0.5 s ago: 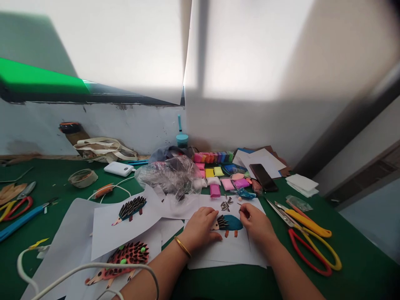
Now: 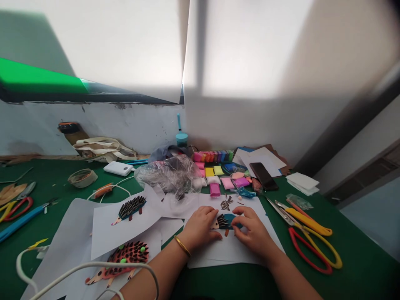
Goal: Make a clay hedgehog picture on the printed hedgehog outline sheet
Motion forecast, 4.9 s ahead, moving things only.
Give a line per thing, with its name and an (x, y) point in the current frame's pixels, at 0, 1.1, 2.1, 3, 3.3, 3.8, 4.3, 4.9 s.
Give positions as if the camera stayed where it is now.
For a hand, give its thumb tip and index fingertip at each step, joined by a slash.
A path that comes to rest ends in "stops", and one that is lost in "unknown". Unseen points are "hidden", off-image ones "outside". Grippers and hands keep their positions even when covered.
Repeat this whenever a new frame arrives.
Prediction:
dark sunflower seed: hidden hidden hidden hidden hidden (226, 200) (231, 213) (227, 213)
right hand: (236, 226)/(232, 227) (232, 224)/(230, 227) (232, 226)/(229, 229) (231, 226)/(229, 229) (237, 215)/(234, 213) (231, 204)/(228, 204) (234, 212)/(230, 212) (229, 211)/(226, 213)

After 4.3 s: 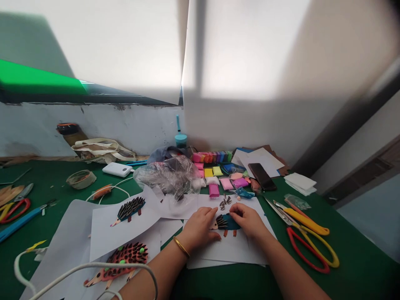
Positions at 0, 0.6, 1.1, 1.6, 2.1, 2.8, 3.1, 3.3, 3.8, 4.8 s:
dark sunflower seed: hidden hidden hidden hidden hidden hidden hidden hidden (232, 201) (228, 214)
left hand: (221, 240)/(220, 210) (220, 241)/(220, 209) (221, 241)/(221, 213) (220, 242)/(222, 217) (220, 243)/(222, 217) (221, 242)/(222, 220) stops
right hand: (232, 212)/(229, 212) (228, 212)/(225, 214) (229, 212)/(225, 214) (229, 211)/(225, 214) (228, 211)/(224, 214) (227, 211)/(223, 214) (227, 211)/(223, 214) (227, 211)/(223, 213) (236, 202)/(231, 202) (233, 214)/(228, 216)

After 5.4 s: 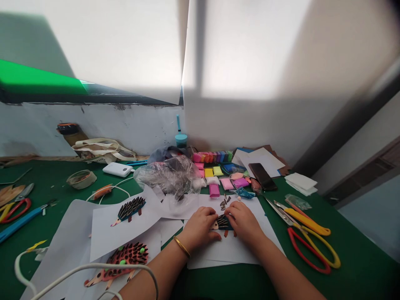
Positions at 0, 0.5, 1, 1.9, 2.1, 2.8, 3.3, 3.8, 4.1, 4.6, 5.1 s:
dark sunflower seed: hidden hidden hidden (237, 204) (239, 200) (228, 216) (226, 217) (225, 217) (225, 217) hidden hidden
dark sunflower seed: hidden hidden hidden hidden hidden hidden hidden hidden hidden (227, 200) (239, 204)
right hand: (228, 213)/(225, 215) (228, 214)/(225, 216) (229, 214)/(226, 217) (239, 204)/(238, 206) (241, 202)/(238, 202) (231, 215)/(228, 218) (229, 217)/(226, 219) (229, 216)/(226, 220) (228, 216)/(226, 220) (240, 208)/(228, 200) (242, 204)/(240, 206)

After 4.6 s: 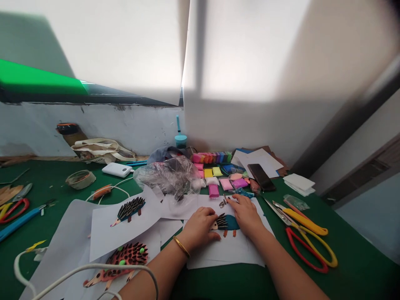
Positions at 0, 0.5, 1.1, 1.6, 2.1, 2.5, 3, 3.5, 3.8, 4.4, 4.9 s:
dark sunflower seed: (226, 200) (239, 205) (230, 217) (227, 218) (226, 218) (226, 218) (226, 218) (226, 218) (226, 218) hidden hidden
left hand: (220, 243)/(220, 220) (221, 242)/(220, 220) (221, 242)/(220, 220) (221, 241)/(221, 220) (221, 241)/(221, 220) (221, 240)/(224, 215) (221, 241)/(225, 218) (219, 241)/(224, 218) (220, 242)/(223, 216) (220, 242)/(219, 210) (220, 242)/(219, 210)
right hand: (239, 208)/(227, 200) (241, 205)/(239, 207) (233, 217)/(231, 219) (231, 219)/(228, 221) (232, 220)/(228, 222) (231, 219)/(227, 221) (230, 218)/(227, 221) (231, 218)/(227, 220) (230, 218)/(227, 220) (233, 205)/(226, 201) (233, 204)/(229, 205)

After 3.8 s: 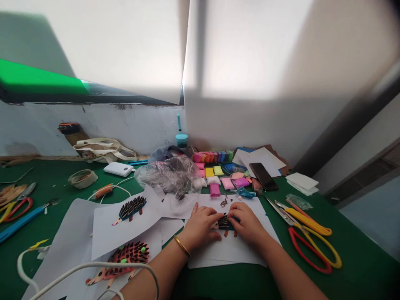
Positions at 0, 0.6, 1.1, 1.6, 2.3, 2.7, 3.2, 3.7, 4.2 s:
dark sunflower seed: hidden (226, 200) (232, 201) (230, 213) (227, 214) (227, 214) (227, 214) hidden hidden
right hand: (231, 218)/(228, 220) (234, 204)/(227, 200) (234, 203)/(230, 205) (234, 212)/(230, 213) (231, 213)/(228, 215) (233, 214)/(228, 211) (232, 211)/(228, 215) (235, 207)/(227, 206) (235, 203)/(232, 205)

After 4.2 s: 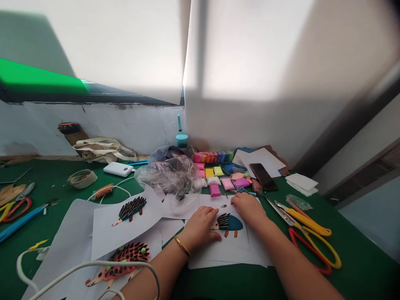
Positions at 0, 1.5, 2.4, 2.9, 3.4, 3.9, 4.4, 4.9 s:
dark sunflower seed: (231, 203) (230, 216) (230, 215) (230, 215) hidden hidden hidden hidden
dark sunflower seed: (224, 206) (224, 206) (224, 206) (224, 206) (224, 206) (223, 205) (236, 212) (231, 217)
right hand: (235, 203)/(232, 205) (233, 215)/(231, 217) (234, 214)/(232, 217) (233, 214)/(231, 217) (235, 212)/(231, 214) (225, 204)/(224, 206) (239, 211)/(237, 212) (234, 216)/(232, 219)

